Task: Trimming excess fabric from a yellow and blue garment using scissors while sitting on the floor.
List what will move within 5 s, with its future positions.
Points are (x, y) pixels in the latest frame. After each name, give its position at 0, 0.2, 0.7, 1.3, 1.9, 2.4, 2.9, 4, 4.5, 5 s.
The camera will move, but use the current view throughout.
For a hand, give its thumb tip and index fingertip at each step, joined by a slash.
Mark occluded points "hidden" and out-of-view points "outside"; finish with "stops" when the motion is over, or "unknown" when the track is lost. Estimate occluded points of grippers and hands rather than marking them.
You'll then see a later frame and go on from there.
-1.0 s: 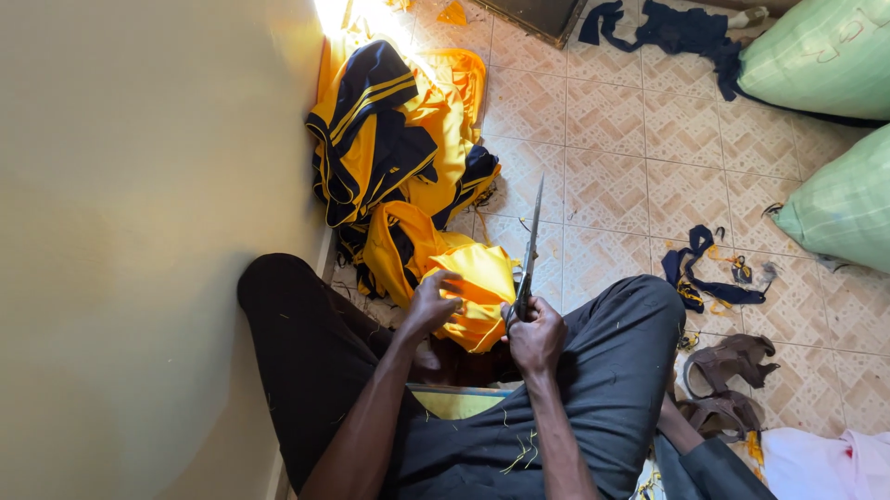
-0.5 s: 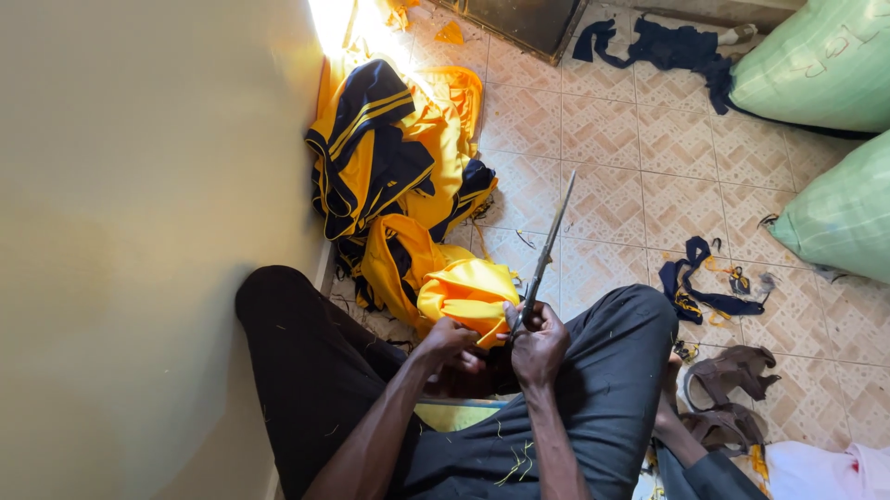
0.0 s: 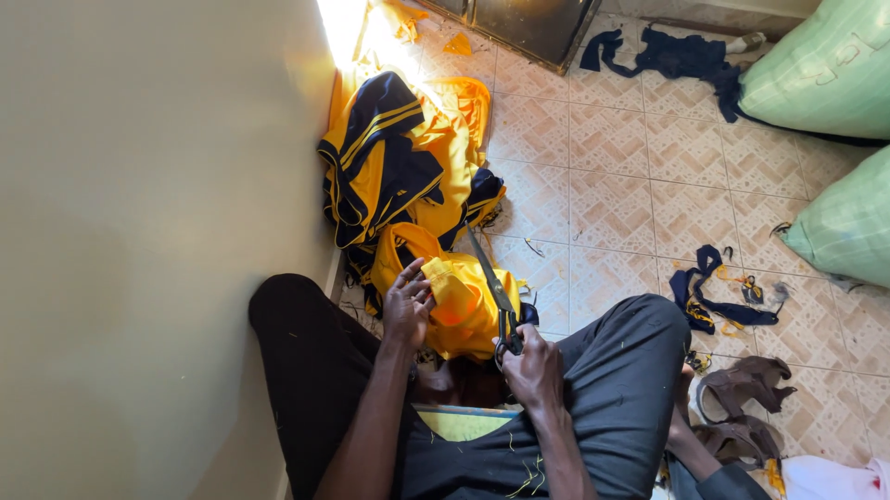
large scissors with black handles: (498, 294) (493, 310) (487, 325) (490, 326) (485, 338) (454, 356) (521, 310) (505, 290) (555, 281) (572, 285)
left hand: (429, 282)/(423, 258) (438, 275)/(428, 264) (418, 268)/(419, 267) (423, 267)/(428, 270) (425, 285)/(434, 255) (420, 279)/(428, 263) (425, 270)/(408, 257) (466, 304)/(472, 270) (465, 333)/(466, 282) (488, 344)/(485, 337)
right hand: (500, 344)/(515, 339) (516, 366)/(515, 349) (511, 378)/(520, 363) (515, 374)/(521, 373) (511, 394)/(514, 384) (497, 401)/(495, 397) (526, 365)/(531, 361) (495, 339)/(512, 345) (540, 338)/(543, 334) (544, 331)/(548, 331)

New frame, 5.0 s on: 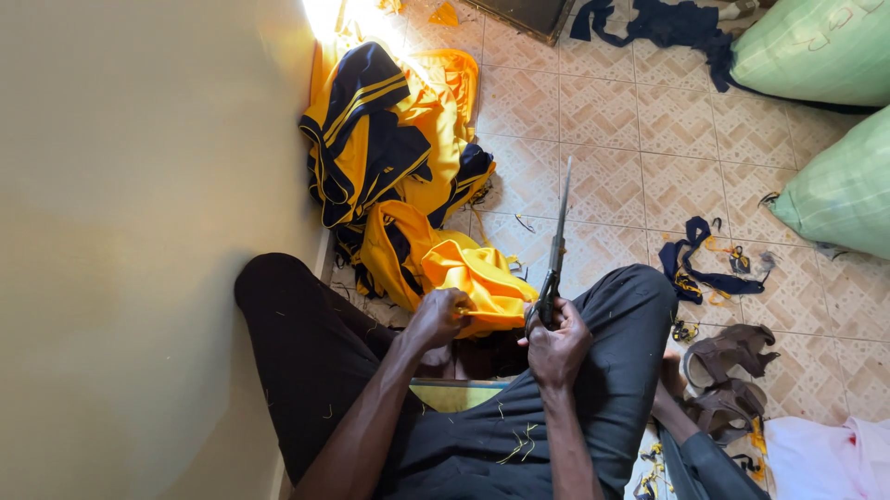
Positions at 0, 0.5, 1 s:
large scissors with black handles: (556, 257) (594, 266) (591, 259)
yellow and blue garment: (448, 275) (464, 285) (466, 282)
left hand: (475, 318)/(473, 312) (465, 295)/(464, 312) (459, 313)/(448, 313)
right hand: (529, 303)/(534, 303) (552, 297)/(560, 303) (549, 295)/(559, 300)

